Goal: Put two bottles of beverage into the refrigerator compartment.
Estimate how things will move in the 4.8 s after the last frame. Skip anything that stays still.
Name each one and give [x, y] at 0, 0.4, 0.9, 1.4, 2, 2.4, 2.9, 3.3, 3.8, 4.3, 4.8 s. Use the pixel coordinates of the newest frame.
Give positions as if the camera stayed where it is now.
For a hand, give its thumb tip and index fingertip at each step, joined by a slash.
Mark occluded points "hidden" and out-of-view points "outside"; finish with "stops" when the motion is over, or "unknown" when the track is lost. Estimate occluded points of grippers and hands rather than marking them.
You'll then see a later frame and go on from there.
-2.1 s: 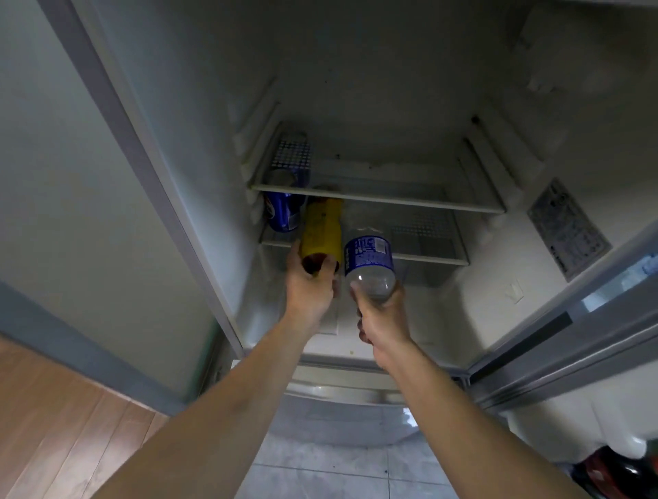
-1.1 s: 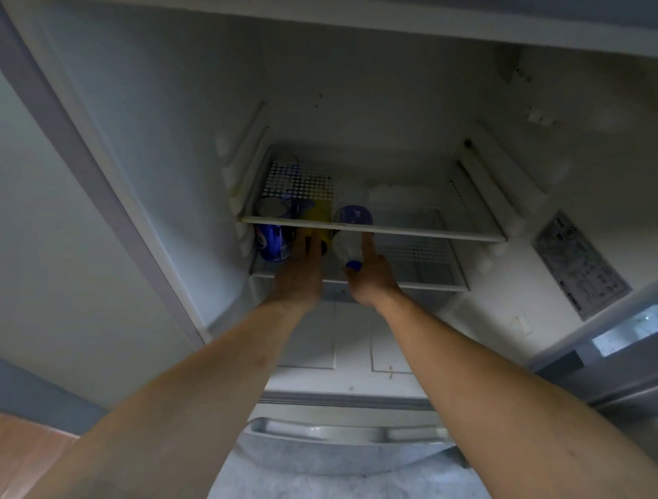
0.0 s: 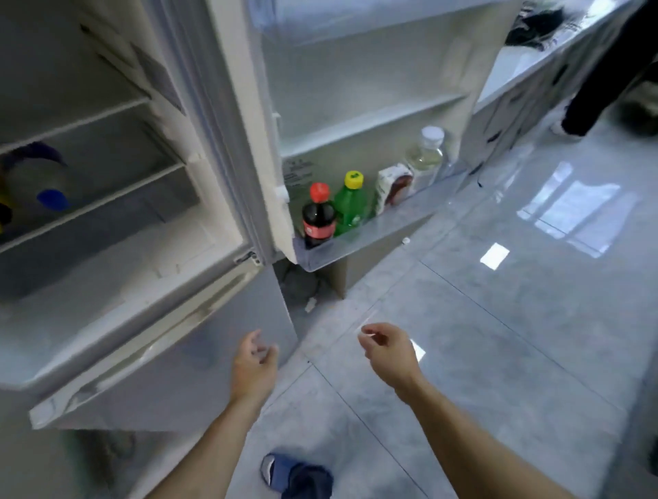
black-capped drink bottle with orange fruit label: hidden hidden hidden [395, 86] [395, 86] [395, 86] [395, 86] [381, 73] [429, 72] [453, 76] [540, 172]
black-capped drink bottle with blue label: hidden hidden hidden [379, 97] [379, 97] [379, 97] [379, 97] [375, 93] [416, 89] [438, 85] [485, 158]
left hand: [273, 346]/[260, 332] [302, 411]/[289, 400] [363, 350]/[356, 343] [435, 295]/[431, 294] [445, 256]/[443, 262] [450, 183]/[445, 184] [404, 96]/[388, 99] [381, 64]/[358, 63] [432, 68]/[409, 65] [453, 74]/[437, 73] [530, 174]/[523, 185]
right hand: [361, 336]/[360, 334] [497, 447]/[493, 449] outside [616, 437]/[617, 442] [583, 234]/[582, 238] [540, 187]/[546, 188] [437, 86]/[427, 81] [393, 80]/[384, 65] [428, 76]/[423, 57] [453, 66]/[450, 48] [509, 141]/[502, 121]

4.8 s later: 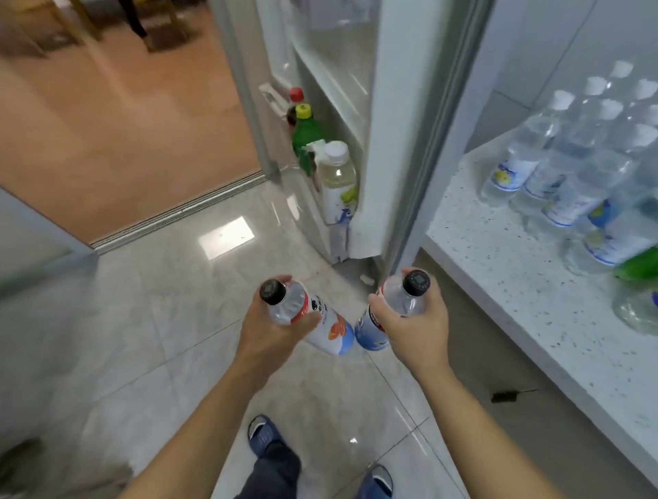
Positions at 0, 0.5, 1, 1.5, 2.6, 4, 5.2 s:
black-capped drink bottle with orange fruit label: [308, 317] [84, 286] [58, 188] [133, 110] [273, 25] [288, 1] outside
black-capped drink bottle with blue label: [389, 312] [185, 274] [156, 201] [181, 120] [303, 43] [314, 39] outside
left hand: [317, 316]/[292, 281] [104, 269]/[97, 260] [94, 189]/[83, 175] [157, 132]/[150, 107] [286, 33]/[291, 23] [282, 30]/[295, 45] [354, 40]/[373, 13]
right hand: [374, 299]/[395, 275] [163, 261]/[171, 239] [136, 178]/[157, 172] [170, 103]/[185, 95] [302, 23]/[318, 26] [300, 58]/[305, 63] [367, 39]/[388, 19]

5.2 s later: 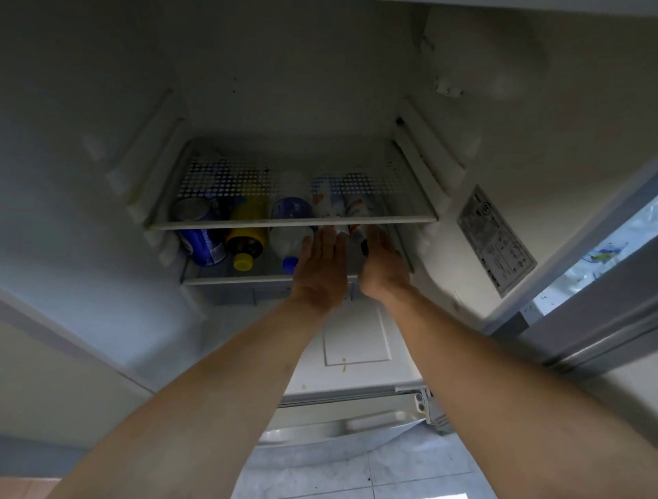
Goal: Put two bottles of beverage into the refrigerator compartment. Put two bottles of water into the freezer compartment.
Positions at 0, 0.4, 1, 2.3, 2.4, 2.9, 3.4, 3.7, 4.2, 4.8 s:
black-capped drink bottle with orange fruit label: [329, 209] [329, 218] [332, 232] stops
black-capped drink bottle with blue label: [359, 208] [357, 215] [363, 229] stops
left hand: [336, 272]/[340, 227] [332, 289]/[333, 245] [297, 394]/[290, 361] outside outside outside outside outside outside outside
right hand: [365, 261]/[367, 222] [358, 271]/[358, 232] [363, 394]/[372, 367] outside outside outside outside outside outside outside

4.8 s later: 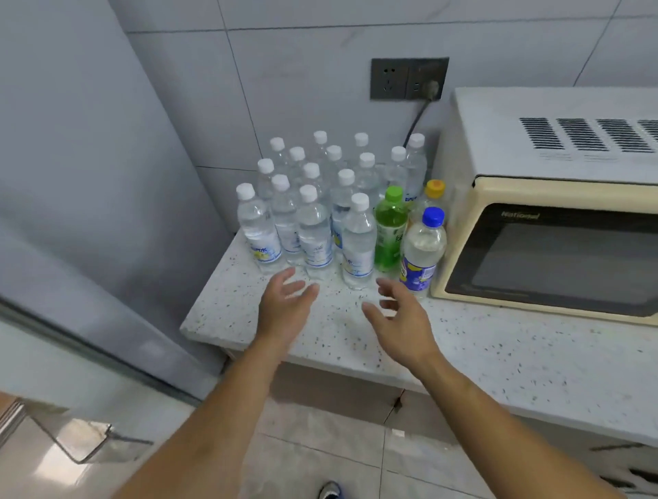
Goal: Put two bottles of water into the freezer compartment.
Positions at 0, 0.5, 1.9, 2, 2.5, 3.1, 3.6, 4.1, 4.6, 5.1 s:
white-capped clear water bottle: [315, 236] [318, 237] [296, 336] [287, 363] outside outside outside outside outside outside
white-capped clear water bottle: [359, 245] [360, 245] [373, 320] [368, 343] [272, 480] outside outside outside outside outside
left hand: [315, 282]/[299, 267] [322, 207]/[306, 198] [307, 346]/[298, 330] [296, 378]/[289, 356] outside outside outside outside outside outside
right hand: [363, 303]/[375, 280] [336, 227]/[361, 206] [347, 339]/[364, 310] [347, 362]/[357, 335] outside/[242, 497] outside outside outside outside outside

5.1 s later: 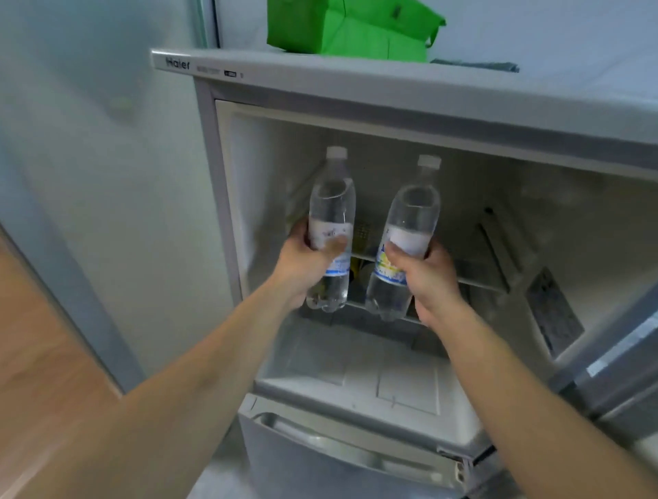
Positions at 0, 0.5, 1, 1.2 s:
white-capped clear water bottle: [331, 231] [344, 176] [342, 173] [342, 169]
white-capped clear water bottle: [404, 240] [383, 180] [372, 174] [371, 169]
left hand: [345, 238]/[330, 225] [354, 181]/[334, 158] [352, 188]/[333, 171] [349, 194]/[330, 183]
right hand: [383, 245]/[399, 233] [367, 184]/[391, 173] [351, 184]/[374, 172] [348, 195]/[366, 190]

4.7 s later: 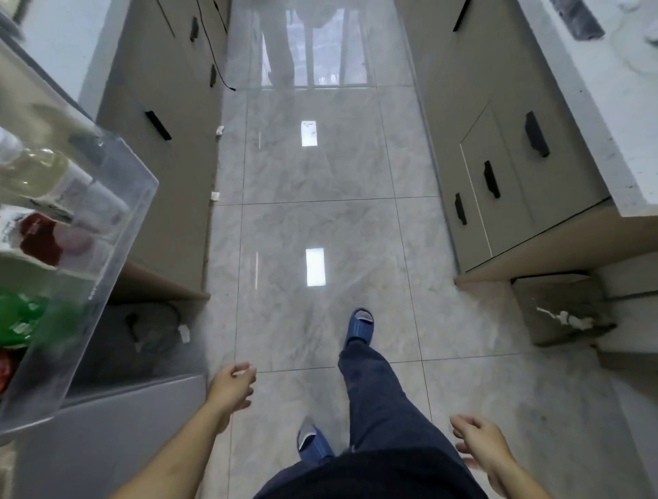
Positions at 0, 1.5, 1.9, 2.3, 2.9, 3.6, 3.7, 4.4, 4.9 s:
white-capped clear water bottle: hidden outside outside outside outside outside outside [193, 115] [357, 224]
white-capped clear water bottle: hidden outside outside outside outside outside outside [150, 99] [269, 213]
left hand: [251, 370]/[249, 369] [178, 122]/[179, 121] [96, 92]/[96, 96] outside outside outside outside [154, 9]/[158, 83] [368, 167]/[338, 190]
right hand: [451, 421]/[451, 427] [281, 72]/[289, 73] [124, 36]/[125, 39] outside outside outside outside [150, 45]/[121, 53] [286, 173]/[279, 195]

